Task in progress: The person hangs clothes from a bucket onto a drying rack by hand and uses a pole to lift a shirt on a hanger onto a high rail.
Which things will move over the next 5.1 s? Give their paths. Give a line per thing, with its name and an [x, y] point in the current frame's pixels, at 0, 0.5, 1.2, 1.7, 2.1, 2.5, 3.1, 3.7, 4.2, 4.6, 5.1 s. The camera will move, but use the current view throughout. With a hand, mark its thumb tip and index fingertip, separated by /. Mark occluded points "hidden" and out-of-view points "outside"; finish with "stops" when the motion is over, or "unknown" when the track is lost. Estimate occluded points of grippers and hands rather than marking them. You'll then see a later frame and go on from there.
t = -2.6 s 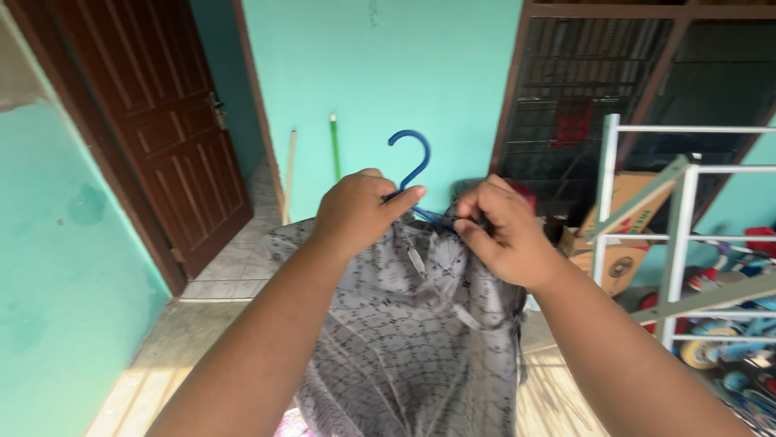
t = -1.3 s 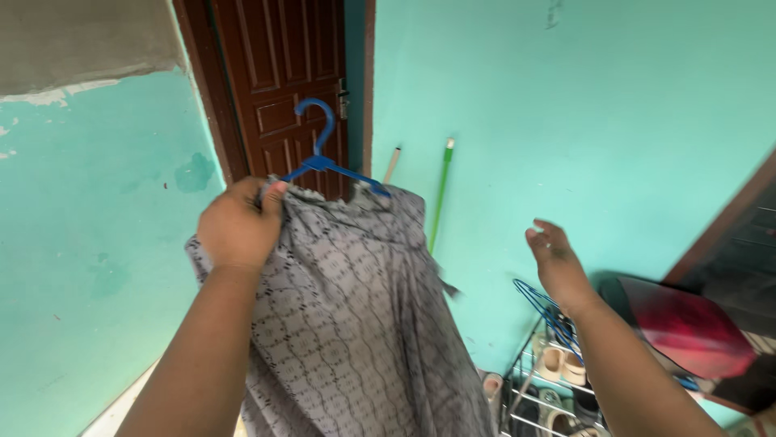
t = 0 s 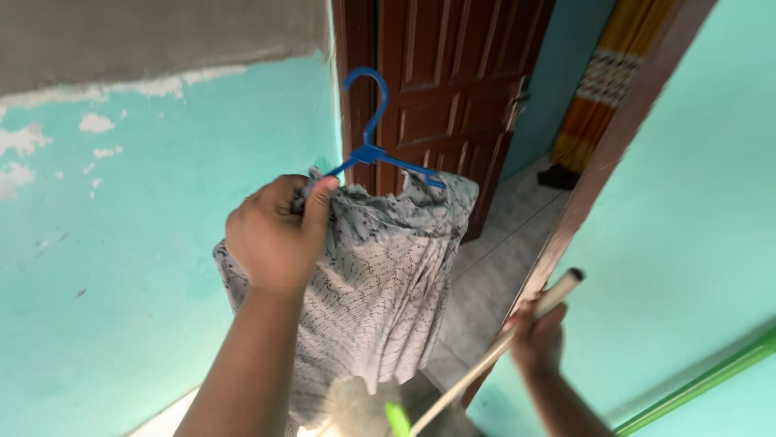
grey patterned garment: [358, 291] [501, 377] hidden hidden hidden hidden hidden hidden hidden hidden hidden
green broom with cream handle: [491, 358] outside hidden hidden hidden hidden hidden hidden hidden hidden hidden
right hand: [529, 302]/[539, 298] [646, 317]/[667, 279] unknown

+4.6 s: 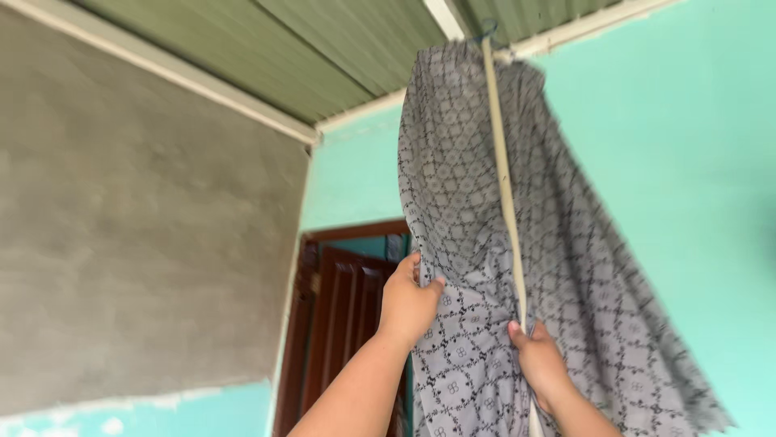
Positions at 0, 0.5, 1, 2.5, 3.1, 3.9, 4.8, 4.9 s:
grey patterned garment: [509, 255] [429, 229] [432, 224] [429, 242] [416, 363] hidden hidden hidden
green broom with cream handle: [512, 231] [473, 222] [476, 217] [486, 252] outside outside outside outside
left hand: [441, 283]/[424, 258] [429, 244]/[403, 204] [440, 231]/[396, 203] [415, 262]/[404, 248] outside outside outside outside
right hand: [512, 325]/[513, 326] [473, 259]/[473, 264] [473, 241]/[480, 247] [482, 286]/[495, 269] [470, 415]/[483, 410] outside outside unknown

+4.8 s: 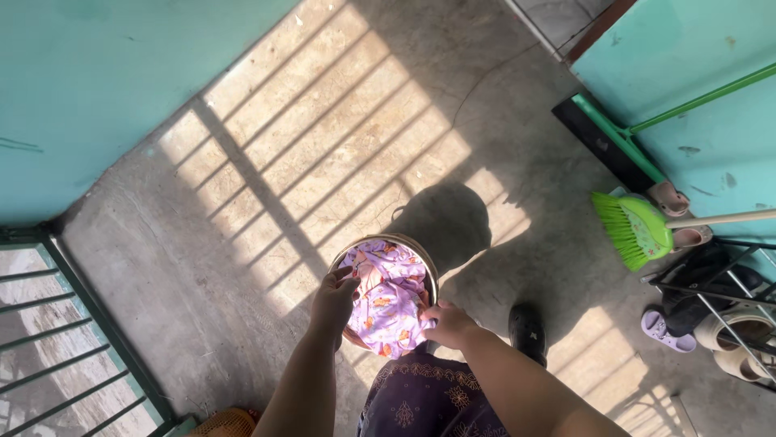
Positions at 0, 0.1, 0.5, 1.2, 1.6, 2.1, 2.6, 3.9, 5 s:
purple bear-print shirt: [390, 310] [390, 304] [398, 326] hidden hidden hidden hidden hidden hidden
left hand: [358, 278]/[354, 268] [353, 291]/[351, 283] [358, 310]/[352, 322] unknown
right hand: [427, 334]/[428, 314] [414, 333]/[419, 314] [447, 348]/[437, 342] unknown

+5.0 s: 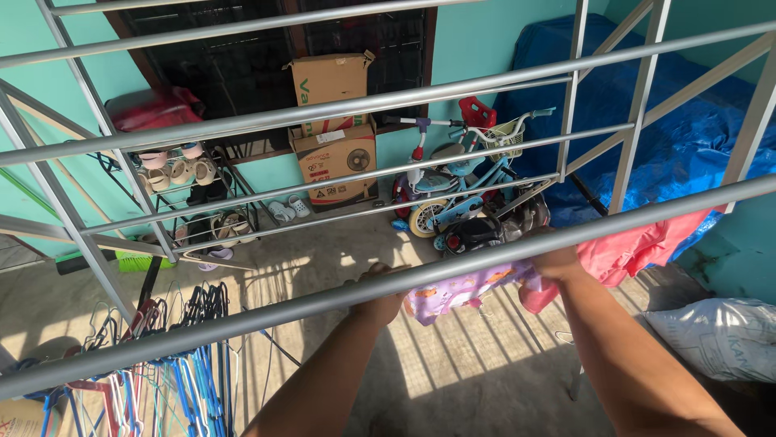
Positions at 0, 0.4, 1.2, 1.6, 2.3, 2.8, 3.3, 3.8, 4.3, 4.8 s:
purple bear-print shirt: [467, 286] [473, 279] [431, 285] stops
left hand: [409, 286]/[396, 277] [403, 321]/[395, 281] outside outside outside outside outside outside outside outside
right hand: [526, 246]/[525, 236] [525, 242]/[545, 225] outside outside outside outside outside outside outside outside

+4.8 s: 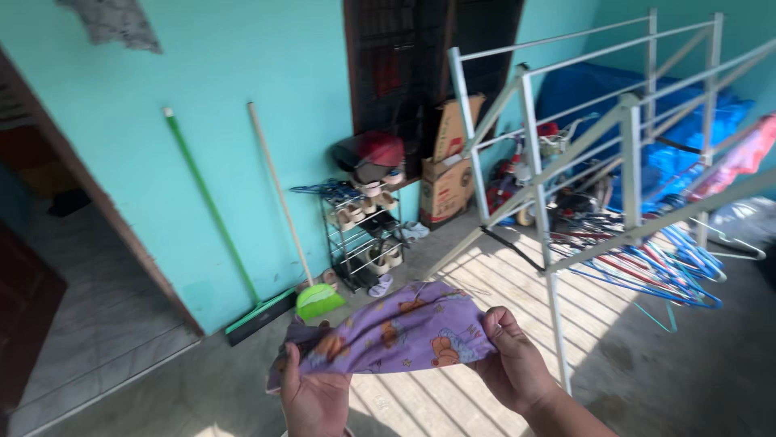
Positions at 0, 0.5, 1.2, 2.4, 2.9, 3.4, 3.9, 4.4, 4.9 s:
purple bear-print pants: [394, 334] [673, 337] outside outside [712, 223] [658, 206] [640, 223] [644, 205] [652, 207]
left hand: [308, 346]/[327, 327] [661, 333]/[666, 330] outside outside/[770, 180] [673, 210]/[655, 213] [622, 201]/[602, 203] [614, 223]/[604, 234] [614, 209]/[608, 217] [612, 215]/[608, 222]
right hand: [490, 321]/[487, 327] outside/[775, 346] outside outside [740, 194]/[728, 193] [660, 189]/[646, 183] [631, 204]/[630, 201] [637, 180]/[634, 180] [654, 184]/[646, 185]

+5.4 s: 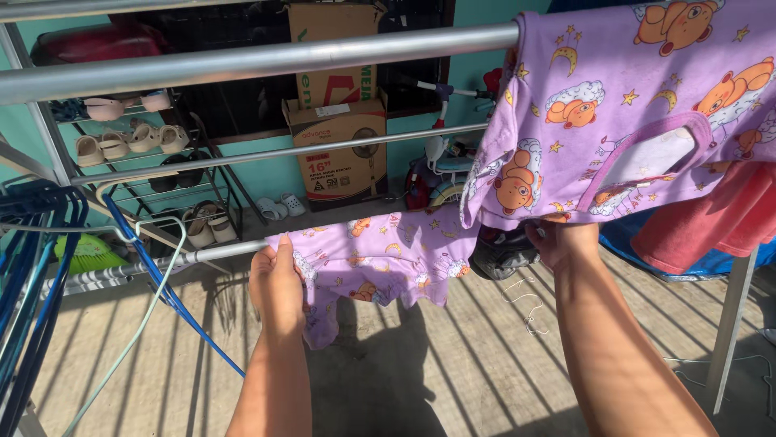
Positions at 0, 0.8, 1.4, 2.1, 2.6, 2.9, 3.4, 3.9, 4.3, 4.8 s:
purple bear-print pants: [370, 261] [377, 253] [469, 255] [600, 234] [590, 260] hidden hidden hidden hidden hidden
left hand: [281, 237]/[285, 254] [265, 255]/[272, 259] [376, 265]/[365, 243] [459, 275]/[456, 260] [422, 301]/[410, 286] [390, 364]/[360, 326] unknown
right hand: [555, 187]/[541, 181] [498, 202]/[487, 198] [561, 181]/[555, 180] [596, 191]/[607, 183] [442, 300]/[449, 260] [416, 407]/[378, 340] unknown

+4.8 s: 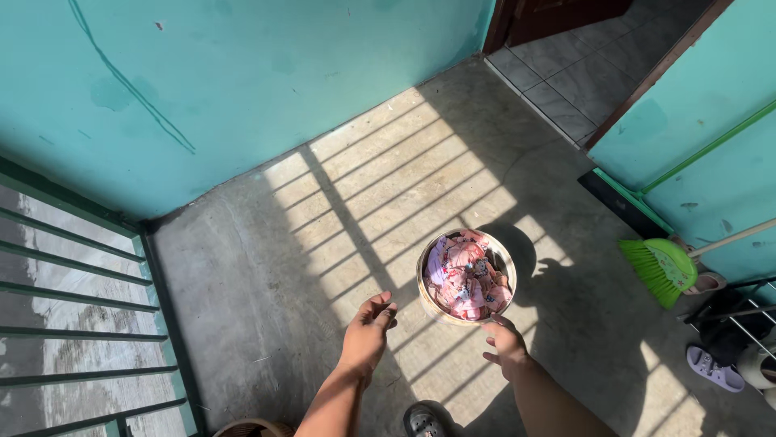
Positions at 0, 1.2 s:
pink cartoon-print garment: [470, 284] outside
left hand: [393, 309]/[391, 298] outside
right hand: [485, 327]/[493, 314] outside/[608, 427]

